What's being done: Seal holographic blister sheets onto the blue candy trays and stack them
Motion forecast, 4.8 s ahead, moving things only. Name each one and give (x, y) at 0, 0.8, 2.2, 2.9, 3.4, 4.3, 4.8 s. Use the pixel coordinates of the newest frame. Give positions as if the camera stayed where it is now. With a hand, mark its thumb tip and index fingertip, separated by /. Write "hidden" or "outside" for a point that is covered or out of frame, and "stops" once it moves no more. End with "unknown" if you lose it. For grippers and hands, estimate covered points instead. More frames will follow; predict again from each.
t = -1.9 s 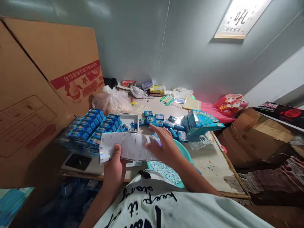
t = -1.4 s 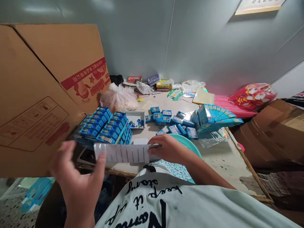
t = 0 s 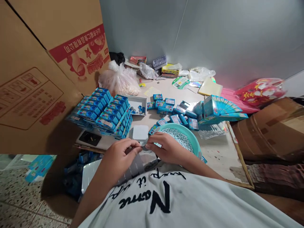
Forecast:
white sticker backing sheet: (135, 165) (123, 159) (138, 136) (136, 141) (127, 128) (154, 155) (142, 143)
small holographic seal strip: hidden hidden (80, 116) (86, 107) hidden hidden hidden
left hand: (140, 148)/(140, 149) (144, 159)/(148, 148) (76, 113)/(74, 112) (85, 110)/(81, 105) (105, 123)/(102, 118) (140, 144)/(139, 141) (135, 134)/(140, 125)
right hand: (146, 145)/(150, 152) (148, 139)/(156, 147) (151, 124)/(151, 126) (150, 137)/(149, 135) (151, 126)/(154, 124) (172, 144)/(171, 140) (157, 145)/(157, 139)

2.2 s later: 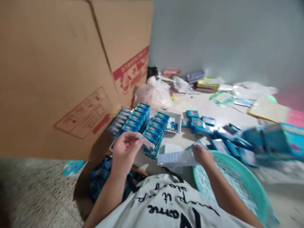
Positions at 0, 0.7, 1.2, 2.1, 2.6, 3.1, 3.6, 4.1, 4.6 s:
white sticker backing sheet: (177, 158) (175, 166) (192, 162) outside (245, 210) (247, 211) (224, 192) (214, 194) (207, 190)
small holographic seal strip: (144, 140) (149, 131) hidden hidden hidden hidden hidden hidden hidden
left hand: (143, 138)/(137, 134) (149, 134)/(144, 127) (172, 155)/(167, 147) (227, 201)/(220, 192) (233, 192)/(240, 180) (242, 201)/(262, 194) (226, 201)/(239, 196) (208, 196)/(224, 193) (219, 214)/(243, 218)
right hand: (195, 149)/(193, 150) (196, 165)/(193, 163) (220, 166)/(220, 161) outside (277, 224)/(262, 204) (267, 222)/(252, 203) (247, 208)/(233, 192) (230, 190)/(222, 187) (228, 181)/(214, 175)

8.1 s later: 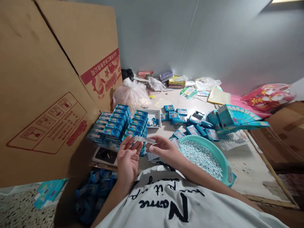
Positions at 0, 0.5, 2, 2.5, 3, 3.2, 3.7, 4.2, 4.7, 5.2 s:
white sticker backing sheet: (159, 151) (151, 146) (159, 140) (161, 139) (162, 137) (163, 138) (165, 144) (157, 154) (169, 159) (159, 143)
small holographic seal strip: (144, 140) (139, 132) (137, 134) (138, 133) (137, 132) (137, 133) hidden hidden hidden hidden
left hand: (136, 148)/(130, 136) (130, 137)/(126, 126) (135, 131)/(135, 130) (135, 130)/(137, 131) (135, 129)/(135, 131) (135, 129)/(135, 132) (137, 130)/(131, 124) (130, 133)/(131, 127) (159, 163)/(152, 152) (153, 160)/(146, 151)
right hand: (150, 148)/(148, 141) (149, 138)/(150, 140) (140, 134)/(139, 136) (141, 134)/(143, 124) (140, 133)/(143, 124) (141, 132)/(146, 124) (142, 139)/(150, 132) (167, 153)/(162, 150) (176, 155)/(170, 155) (185, 148)/(184, 134)

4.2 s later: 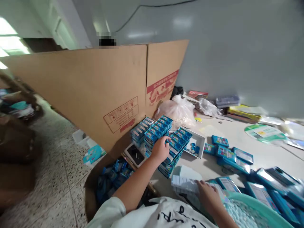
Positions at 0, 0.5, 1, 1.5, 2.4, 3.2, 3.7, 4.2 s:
white sticker backing sheet: (186, 184) (208, 200) (203, 172) (235, 174) outside (238, 182) (238, 185) (234, 188)
left hand: (168, 143)/(171, 139) (195, 194)/(188, 176) (192, 185)/(183, 171) (210, 194)/(220, 189) (211, 202)/(235, 203) (187, 179)/(188, 169) (207, 204)/(223, 208) outside/(223, 200)
right hand: (200, 192)/(194, 183) (220, 203)/(210, 197) (248, 203)/(253, 182) (263, 203)/(255, 185) outside/(259, 191) (272, 217)/(260, 208) (250, 204)/(221, 188) (229, 197)/(218, 183)

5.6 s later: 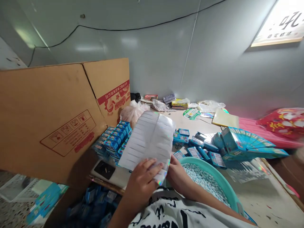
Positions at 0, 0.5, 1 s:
white sticker backing sheet: (148, 143) (160, 147) (128, 143)
left hand: (152, 177)/(159, 173) (150, 180)/(156, 176) (122, 160)/(118, 156)
right hand: (160, 157)/(158, 150) (168, 156)/(166, 148) (160, 155)/(160, 150)

